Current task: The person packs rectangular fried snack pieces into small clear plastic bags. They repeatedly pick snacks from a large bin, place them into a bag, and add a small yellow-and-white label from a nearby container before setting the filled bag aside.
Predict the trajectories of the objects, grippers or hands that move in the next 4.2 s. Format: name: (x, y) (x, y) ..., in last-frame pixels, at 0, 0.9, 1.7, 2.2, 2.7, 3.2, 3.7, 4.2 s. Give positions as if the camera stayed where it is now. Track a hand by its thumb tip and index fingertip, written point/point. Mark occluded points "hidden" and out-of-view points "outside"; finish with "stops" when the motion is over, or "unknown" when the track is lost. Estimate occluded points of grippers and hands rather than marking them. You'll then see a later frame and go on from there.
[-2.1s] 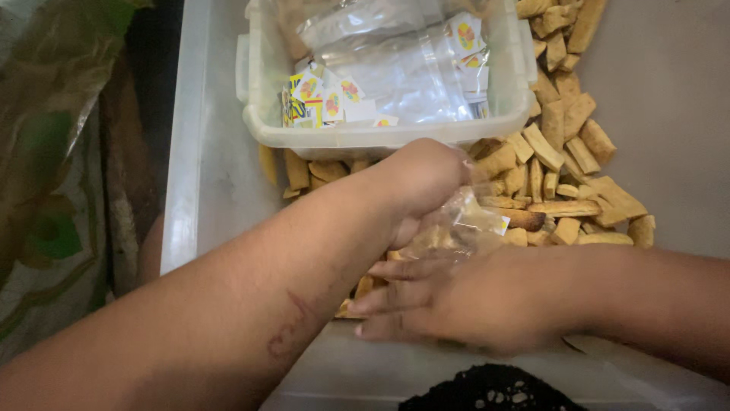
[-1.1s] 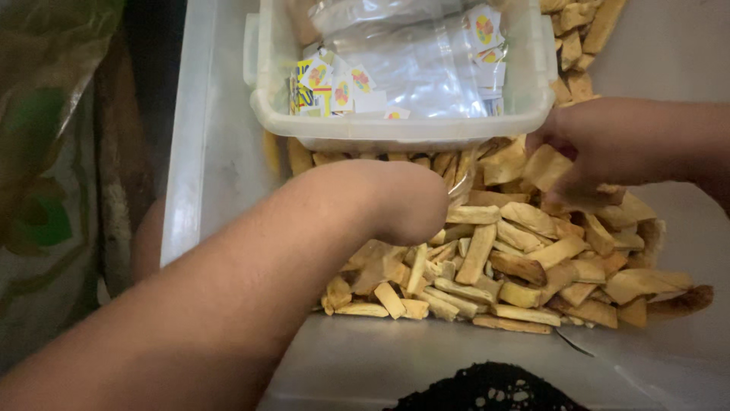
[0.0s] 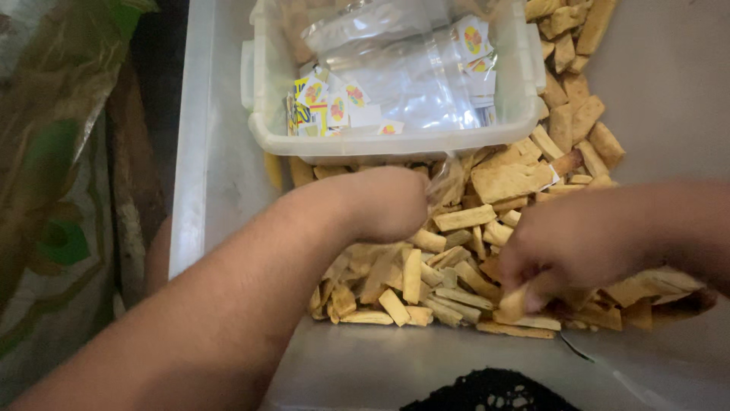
stack of fried snack sticks: (516, 303) (456, 288) (467, 331) (578, 186) (597, 146) (545, 230) (494, 241) (457, 276)
left hand: (408, 209)/(412, 213) (405, 213)/(416, 220) (408, 220)/(415, 221) (404, 224)/(407, 229) (400, 227)/(400, 236) (405, 231)/(406, 239) stops
right hand: (524, 304)/(545, 289) (476, 298)/(472, 282) (466, 329)/(448, 306) (584, 193)/(579, 180) (609, 157)/(593, 142) (551, 238)/(541, 226) (496, 254)/(486, 247) (455, 283)/(474, 285)

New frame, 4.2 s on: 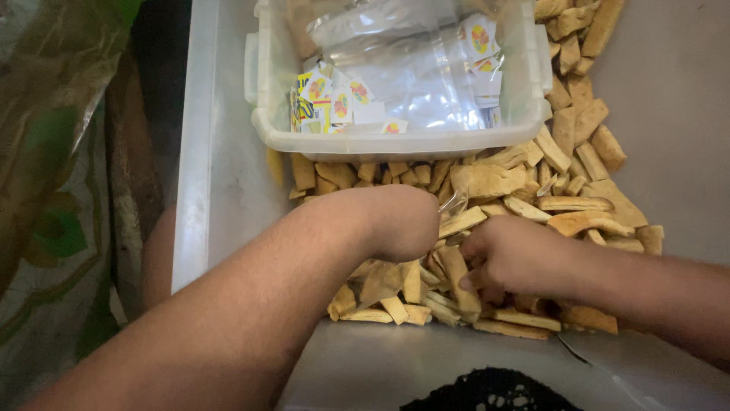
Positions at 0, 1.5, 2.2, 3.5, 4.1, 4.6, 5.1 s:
stack of fried snack sticks: (460, 280) (450, 294) (537, 166) (538, 162) (582, 163) (607, 158) (573, 180)
right hand: (457, 287)/(476, 289) (483, 340)/(477, 341) (536, 160)/(532, 161) (533, 146)/(534, 147) (574, 167)/(588, 165) (607, 165)/(599, 166) (597, 189)/(591, 187)

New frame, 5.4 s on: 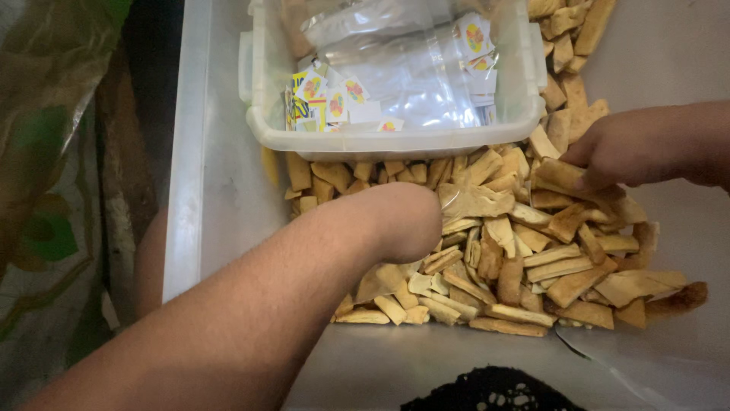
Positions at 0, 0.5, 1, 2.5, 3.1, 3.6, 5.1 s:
small clear plastic bag: (415, 244) (438, 237) (441, 227) (484, 194) (483, 193) (469, 193) (561, 204)
stack of fried snack sticks: (573, 183) (515, 300) (493, 325) (511, 205) (491, 202) (469, 204) (508, 215)
left hand: (408, 230)/(411, 239) (442, 183)/(456, 190) (399, 158)/(433, 187) (478, 149)/(493, 149) (470, 153)/(483, 161) (475, 164)/(488, 168) (494, 170)/(510, 187)
right hand: (602, 197)/(581, 192) (528, 309)/(516, 305) (515, 321)/(477, 288) (505, 234)/(491, 150) (501, 235)/(491, 160) (501, 232)/(489, 179) (574, 177)/(551, 176)

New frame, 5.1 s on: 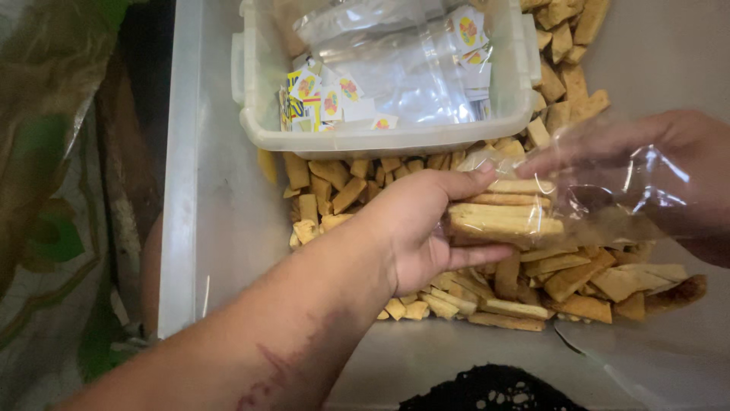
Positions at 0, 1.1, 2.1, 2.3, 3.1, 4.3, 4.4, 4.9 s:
small clear plastic bag: (559, 200) (548, 192) (532, 215) (532, 215) (542, 196) (559, 184) (558, 184) (547, 195)
stack of fried snack sticks: (504, 212) (494, 211) (483, 228) (488, 233) (490, 214) (503, 200) (502, 201) (495, 216)
left hand: (488, 167)/(506, 184) (465, 148)/(503, 180) (483, 156)/(503, 191) (492, 166)/(508, 187) (484, 155)/(500, 174) (488, 149)/(511, 174) (489, 144)/(521, 166) (496, 159)/(519, 177)
right hand: (572, 171)/(550, 171) (543, 190)/(525, 184) (549, 214)/(516, 192) (557, 217)/(525, 212) (526, 187)/(512, 179) (566, 167)/(540, 157) (565, 176)/(540, 161) (542, 201)/(525, 178)

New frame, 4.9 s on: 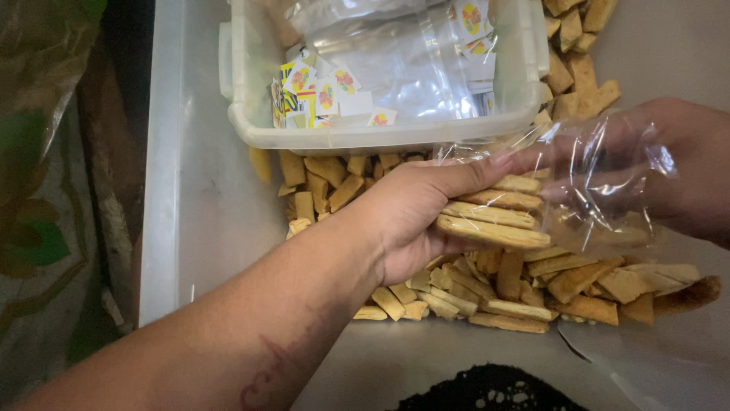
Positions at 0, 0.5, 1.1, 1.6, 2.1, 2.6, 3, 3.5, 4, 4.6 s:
small clear plastic bag: (547, 192) (519, 207) (496, 193) (498, 191) (498, 191) (497, 186) (500, 181) (523, 178) (530, 180) (547, 187)
stack of fried snack sticks: (494, 213) (469, 225) (454, 214) (458, 212) (454, 207) (447, 205) (448, 202) (470, 204) (483, 201) (496, 211)
browned fried snack stick: hidden hidden hidden hidden (509, 294) (623, 119) (607, 137) (555, 148) (568, 135) (524, 161)
left hand: (495, 155)/(519, 174) (483, 185)/(483, 197) (473, 174)/(468, 172) (474, 170)/(471, 171) (465, 160)/(474, 167) (453, 160)/(453, 170) (451, 155)/(454, 164) (470, 151)/(474, 166) (480, 146)/(491, 156) (487, 149)/(505, 163)
right hand: (542, 197)/(525, 174) (576, 197)/(566, 197) (503, 313)/(439, 310) (521, 279)/(494, 262) (513, 326)/(481, 295) (577, 143)/(589, 139) (613, 95)/(610, 116) (607, 145)/(588, 143) (599, 131)/(586, 171) (524, 163)/(492, 141)

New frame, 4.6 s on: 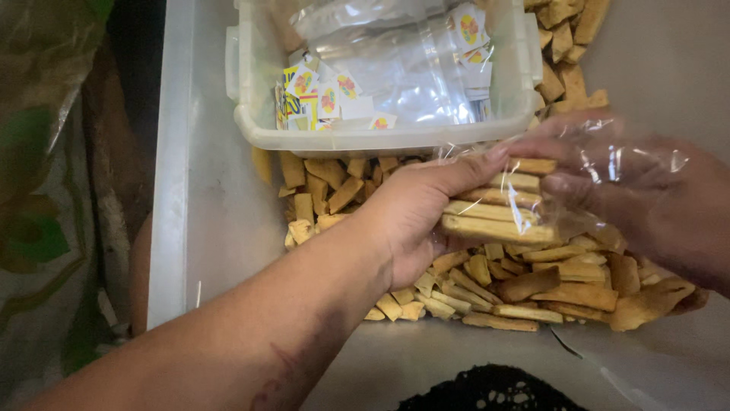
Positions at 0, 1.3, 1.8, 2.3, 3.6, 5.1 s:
small clear plastic bag: (547, 192) (499, 186) (500, 192) (491, 191) (532, 209) (561, 204)
stack of fried snack sticks: (497, 215) (454, 209) (450, 212) (445, 212) (486, 232) (511, 230)
browned fried snack stick: (525, 166) (461, 169) (463, 172) (457, 174) (508, 192) (533, 185)
pale fried snack stick: hidden hidden hidden (596, 153) (503, 176) (513, 154)
left hand: (489, 154)/(506, 167) (447, 154)/(454, 162) (452, 157)/(460, 158) (442, 159)/(449, 169) (490, 164)/(508, 183) (515, 166)/(533, 174)
right hand: (525, 168)/(493, 145) (597, 218)/(595, 215) (593, 274)/(582, 244) (625, 165)/(633, 154) (546, 184)/(525, 178) (578, 163)/(554, 166)

